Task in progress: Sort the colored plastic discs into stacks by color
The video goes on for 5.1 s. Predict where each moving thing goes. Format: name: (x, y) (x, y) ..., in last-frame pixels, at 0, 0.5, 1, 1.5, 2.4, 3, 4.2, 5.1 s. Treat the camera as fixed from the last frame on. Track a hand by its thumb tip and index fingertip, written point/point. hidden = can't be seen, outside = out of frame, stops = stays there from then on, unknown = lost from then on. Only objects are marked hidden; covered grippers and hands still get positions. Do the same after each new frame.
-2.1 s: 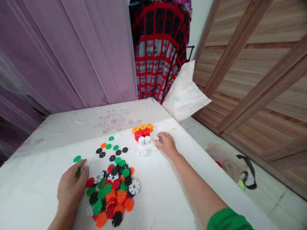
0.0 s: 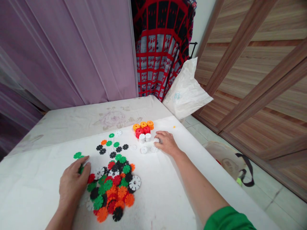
right hand: (156, 143)/(153, 139) (154, 141)/(151, 137) (159, 142)/(157, 139) (156, 141)/(156, 139) (154, 139)/(152, 139) (147, 141)/(150, 136) (148, 139)/(149, 134) (156, 143)/(155, 135)

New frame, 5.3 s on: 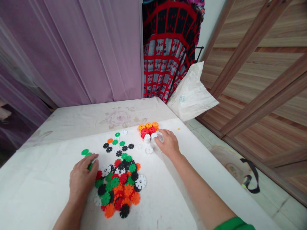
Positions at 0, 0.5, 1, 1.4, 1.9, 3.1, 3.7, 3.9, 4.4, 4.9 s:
right hand: (157, 138)/(157, 131) (154, 138)/(155, 135) (156, 138)/(157, 133) (153, 137)/(156, 138) (153, 139)/(156, 138) (153, 141)/(156, 139) (152, 140)/(155, 138) (153, 140)/(155, 138) (156, 140)/(151, 134) (160, 140)/(156, 135)

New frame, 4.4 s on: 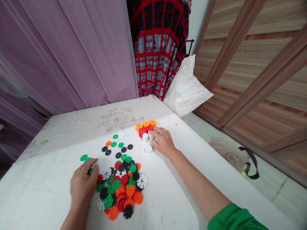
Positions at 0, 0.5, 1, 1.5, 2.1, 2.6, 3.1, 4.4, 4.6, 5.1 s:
right hand: (154, 139)/(149, 132) (159, 138)/(154, 133) (158, 151)/(159, 147) (159, 149)/(158, 145) (161, 138)/(159, 130) (159, 139)/(155, 134) (158, 138)/(154, 135) (158, 139)/(156, 134) (158, 139)/(156, 135) (162, 140)/(161, 138)

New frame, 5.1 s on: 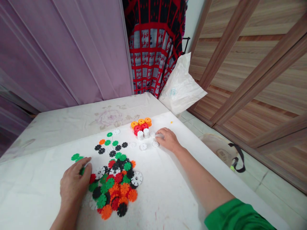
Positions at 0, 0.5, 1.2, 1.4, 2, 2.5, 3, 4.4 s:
small stack of white discs: (155, 144) (156, 144) (153, 133) stops
right hand: (157, 138)/(156, 135) (157, 147)/(156, 144) (153, 136)/(153, 133) (153, 136)/(152, 133) (154, 138)/(155, 135) (152, 137)/(151, 129) (153, 136)/(151, 131) (144, 149)/(140, 144)

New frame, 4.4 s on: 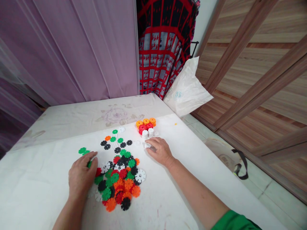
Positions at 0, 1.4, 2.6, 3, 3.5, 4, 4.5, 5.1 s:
white plastic disc: (147, 145) (157, 131) stops
right hand: (148, 148)/(145, 143) (158, 134)/(158, 131) (162, 137)/(159, 138) (161, 136)/(159, 138) (159, 134)/(157, 129) (157, 134)/(155, 132) stops

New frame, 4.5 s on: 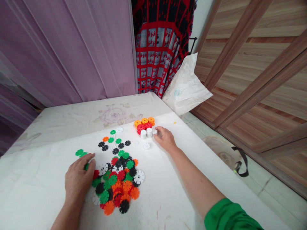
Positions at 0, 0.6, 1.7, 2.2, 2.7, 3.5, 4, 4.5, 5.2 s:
small stack of white discs: (147, 146) (147, 146) (147, 145) (157, 129) (156, 130) stops
left hand: (91, 159)/(94, 156) (92, 159)/(94, 155) (92, 159)/(95, 155) (92, 160)/(94, 156) (92, 159)/(94, 156) (92, 159)/(94, 156) (91, 160)/(93, 155) (121, 137)/(124, 132) (132, 131)/(139, 127)
right hand: (155, 135)/(154, 130) (155, 135)/(154, 131) (147, 149)/(146, 143) (157, 132)/(158, 124) (155, 132)/(154, 124) (158, 133)/(156, 130) (161, 128)/(160, 124) (166, 121)/(157, 121) (163, 123)/(152, 122)

